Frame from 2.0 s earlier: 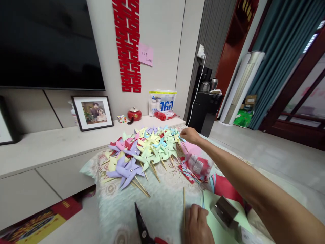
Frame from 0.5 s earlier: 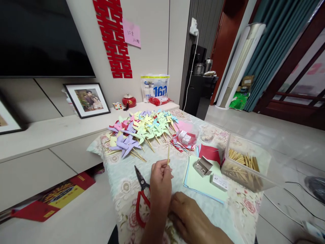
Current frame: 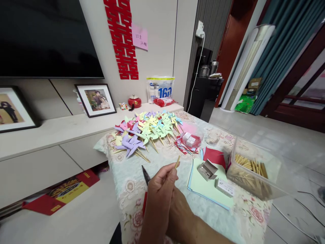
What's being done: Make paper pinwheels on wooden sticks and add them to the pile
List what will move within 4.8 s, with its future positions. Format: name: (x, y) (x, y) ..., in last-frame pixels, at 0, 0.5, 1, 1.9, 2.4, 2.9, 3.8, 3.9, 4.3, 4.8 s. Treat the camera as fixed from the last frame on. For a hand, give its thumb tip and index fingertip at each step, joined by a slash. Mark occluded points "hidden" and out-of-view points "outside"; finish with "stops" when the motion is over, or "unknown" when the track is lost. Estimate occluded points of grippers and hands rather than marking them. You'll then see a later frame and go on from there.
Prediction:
thin wooden stick: (177, 164) (173, 170) (175, 177) (189, 188) (181, 180) (166, 177) (176, 178) (176, 178) (179, 179) (180, 179)
red-handled scissors: (148, 184) (184, 207) (209, 210) (199, 182) (218, 180) (210, 199) (212, 213) (212, 213) stops
left hand: (177, 169)/(178, 165) (175, 172)/(176, 168) (178, 176)/(178, 179) (180, 190)/(187, 190) (166, 185)/(153, 173) (171, 177)/(170, 170) (178, 178)/(179, 180) (179, 179)/(179, 181) (181, 179)/(180, 187) (182, 180)/(181, 184)
right hand: (157, 204)/(153, 196) (188, 223)/(184, 215) (213, 229)/(206, 216) (193, 192)/(195, 188) (201, 185)/(209, 183) (201, 210)/(208, 200) (207, 226)/(215, 235) (208, 227)/(216, 235) (208, 224)/(217, 234) (211, 225)/(217, 234)

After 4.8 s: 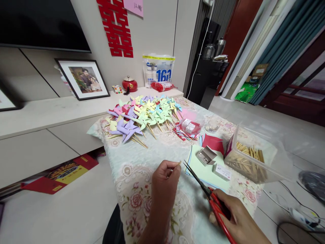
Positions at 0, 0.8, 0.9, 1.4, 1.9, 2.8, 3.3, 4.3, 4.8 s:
thin wooden stick: (178, 165) (178, 164) (179, 164) (178, 166) (180, 168) (170, 166) (173, 182) (176, 164) (176, 166)
red-handled scissors: (210, 196) (209, 197) (209, 197) (209, 197) (208, 196) (185, 191) (179, 189) stops
left hand: (180, 166)/(179, 169) (179, 166)/(179, 168) (179, 166)/(179, 168) (179, 165)/(178, 169) (180, 171)/(180, 173) (175, 161)/(173, 156) (179, 160)/(176, 160) (180, 162)/(178, 162) (181, 163)/(177, 163)
right hand: (207, 206)/(213, 214) (207, 211)/(215, 215) (206, 211)/(215, 215) (207, 211)/(216, 217) (205, 209)/(211, 213) (194, 207)/(193, 200) (185, 207)/(181, 196) (188, 209)/(183, 195) (188, 201)/(181, 199)

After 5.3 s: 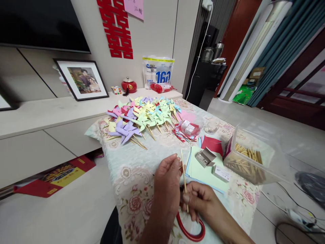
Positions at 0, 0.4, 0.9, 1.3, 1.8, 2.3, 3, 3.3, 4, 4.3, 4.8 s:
thin wooden stick: (184, 180) (185, 167) (181, 164) (188, 160) (173, 162) (173, 166) stops
red-handled scissors: (183, 213) (183, 213) (180, 196) (179, 193) (162, 191) (155, 193) stops
left hand: (181, 161)/(177, 158) (179, 171)/(180, 167) (183, 196)/(183, 193) (177, 196)/(183, 195) (158, 187)/(165, 191) (214, 180)/(216, 179) (209, 182)/(210, 183) stops
right hand: (182, 195)/(187, 204) (185, 177)/(188, 183) (187, 175)/(186, 175) (195, 173)/(191, 169) (181, 175)/(182, 174) (217, 131)/(214, 133) unknown

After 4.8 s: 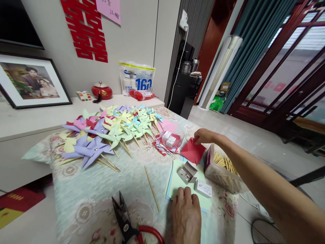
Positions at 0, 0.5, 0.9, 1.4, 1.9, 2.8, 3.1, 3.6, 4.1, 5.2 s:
red paper square: (193, 151) (186, 143) (157, 179) (155, 243) outside (153, 240) (151, 239) (151, 237) (152, 240) (153, 233)
left hand: (192, 203)/(194, 202) (185, 220)/(182, 221) (146, 238)/(146, 240) outside/(136, 216) outside outside/(141, 233) outside outside outside outside
right hand: (196, 144)/(197, 143) (194, 144)/(199, 147) (169, 175)/(175, 176) outside outside/(167, 230) (169, 234)/(165, 210) (169, 238)/(161, 226) outside outside outside

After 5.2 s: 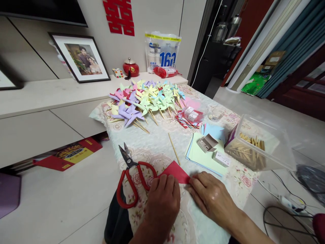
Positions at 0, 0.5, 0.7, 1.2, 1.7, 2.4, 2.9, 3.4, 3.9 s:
red paper square: (175, 173) (173, 171) (174, 170) (172, 174) (183, 179) (187, 176) (186, 172) (184, 172) (184, 177)
left hand: (173, 183)/(177, 183) (173, 182)/(176, 180) (174, 180)/(177, 175) (172, 186)/(180, 180) (178, 193)/(185, 182) (176, 181)/(183, 175) (178, 183)/(180, 173) (172, 184)/(181, 175) (175, 184)/(181, 177)
right hand: (191, 186)/(189, 186) (188, 183)/(184, 183) (188, 183)/(186, 187) (194, 180)/(189, 172) (191, 185)/(186, 161) (187, 177)/(189, 153) (186, 178)/(189, 153) (187, 180)/(189, 155) (192, 170)/(191, 153)

